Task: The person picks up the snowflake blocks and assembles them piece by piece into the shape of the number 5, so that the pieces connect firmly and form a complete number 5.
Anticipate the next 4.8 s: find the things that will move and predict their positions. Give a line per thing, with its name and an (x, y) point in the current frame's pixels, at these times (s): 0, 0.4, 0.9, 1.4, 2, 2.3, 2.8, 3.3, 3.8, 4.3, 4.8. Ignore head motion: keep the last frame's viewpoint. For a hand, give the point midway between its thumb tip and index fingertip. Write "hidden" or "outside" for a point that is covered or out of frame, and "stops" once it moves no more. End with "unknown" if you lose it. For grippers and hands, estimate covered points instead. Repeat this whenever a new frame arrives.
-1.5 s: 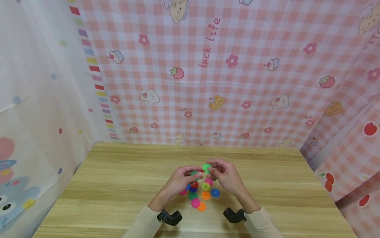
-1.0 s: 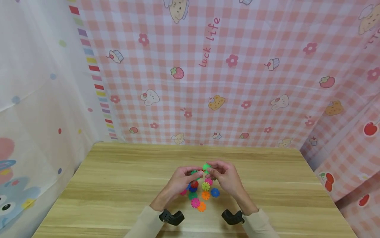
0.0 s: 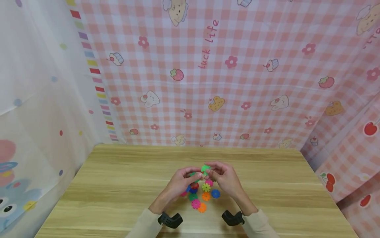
multicolored snowflake block assembly: (194, 176) (197, 184) (194, 187) (187, 186) (188, 188) (188, 187) (189, 187) (189, 187) (190, 186) stops
light green snowflake block: (205, 170) (204, 171) (202, 174) (194, 173) (193, 174) (192, 174) (192, 174) (193, 173) stops
left hand: (201, 170) (200, 168) (200, 169) (194, 167) (193, 169) (191, 168) (190, 168) stops
right hand: (204, 166) (206, 166) (205, 168) (214, 171) (212, 172) (212, 173) (212, 174) (214, 175) (214, 175) (214, 171) (211, 168)

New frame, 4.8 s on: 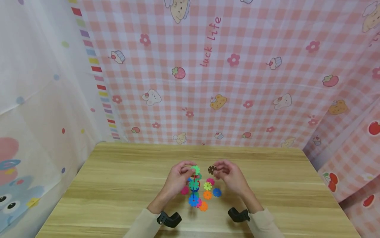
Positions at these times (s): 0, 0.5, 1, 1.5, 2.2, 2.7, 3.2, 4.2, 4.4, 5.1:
multicolored snowflake block assembly: (194, 185) (195, 185) (195, 186) (196, 187) (197, 188) (197, 188) (197, 190) (198, 194) (196, 193) (191, 188)
brown snowflake block: (211, 170) (207, 170) (204, 172) (205, 172) (205, 173) (205, 174) (204, 175) (204, 177) (204, 177) (199, 172)
left hand: (194, 165) (196, 165) (196, 165) (197, 167) (198, 168) (198, 168) (198, 169) (203, 174) (200, 172) (196, 167)
right hand: (213, 167) (208, 168) (205, 170) (205, 171) (206, 172) (206, 173) (204, 174) (204, 175) (208, 174) (216, 186)

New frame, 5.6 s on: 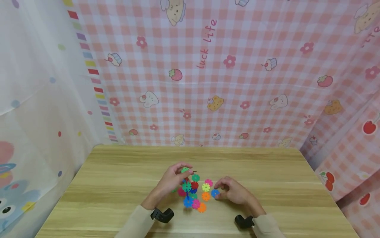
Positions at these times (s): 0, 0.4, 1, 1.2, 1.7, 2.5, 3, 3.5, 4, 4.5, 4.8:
multicolored snowflake block assembly: (186, 186) (185, 185) (185, 185) (185, 184) (187, 185) (190, 188) (190, 188) (190, 188) (193, 191) stops
light green snowflake block: (185, 171) (182, 170) (182, 170) (183, 170) (185, 170) (189, 173) (189, 173) (189, 173) stops
blue snowflake block: (216, 193) (217, 193) (218, 191) (216, 187) (210, 172) (205, 171) (204, 171) (204, 172) stops
left hand: (191, 166) (189, 166) (188, 166) (189, 166) (191, 167) (194, 169) (194, 169) (195, 171) stops
right hand: (213, 190) (214, 190) (217, 186) (216, 182) (210, 168) (205, 167) (204, 167) (204, 168) stops

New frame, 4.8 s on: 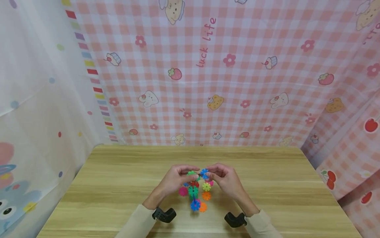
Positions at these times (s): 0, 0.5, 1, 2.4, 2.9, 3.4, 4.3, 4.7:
multicolored snowflake block assembly: (194, 191) (192, 189) (190, 191) (185, 191) stops
light green snowflake block: (192, 175) (191, 173) (188, 175) (183, 175) stops
blue snowflake block: (204, 174) (204, 173) (201, 173) (196, 174) stops
pink snowflake block: (210, 184) (210, 184) (210, 184) (210, 184) (210, 181) (213, 179) (208, 172) (204, 172)
right hand: (205, 170) (204, 169) (203, 169) (207, 178) (208, 179) (211, 177) (208, 167) (205, 169)

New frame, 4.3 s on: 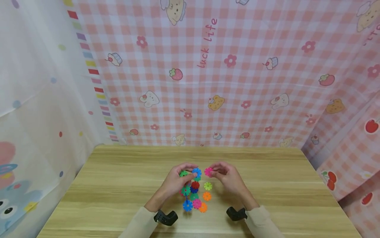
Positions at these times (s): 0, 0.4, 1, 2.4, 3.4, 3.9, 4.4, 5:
multicolored snowflake block assembly: (186, 190) (186, 190) (185, 191) (185, 196) (184, 194) (182, 195) (183, 197) (182, 200)
blue snowflake block: (197, 173) (196, 173) (197, 174) (197, 178) (196, 176) (194, 177) (191, 176) (192, 179)
pink snowflake block: (208, 172) (205, 173) (205, 174) (203, 178) (202, 175) (200, 176) (197, 174) (196, 178)
right hand: (209, 168) (205, 169) (203, 172) (202, 176) (202, 173) (207, 168) (210, 177) (206, 181)

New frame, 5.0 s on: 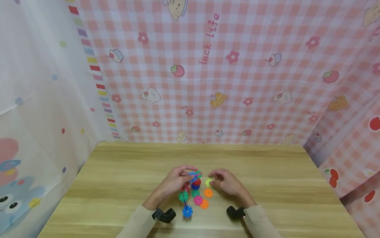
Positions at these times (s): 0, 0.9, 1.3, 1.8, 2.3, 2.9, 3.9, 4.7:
yellow snowflake block: (209, 182) (209, 182) (211, 180) (212, 179) (213, 175) (210, 171) stops
right hand: (207, 178) (207, 179) (209, 178) (211, 176) (213, 172) (209, 167) stops

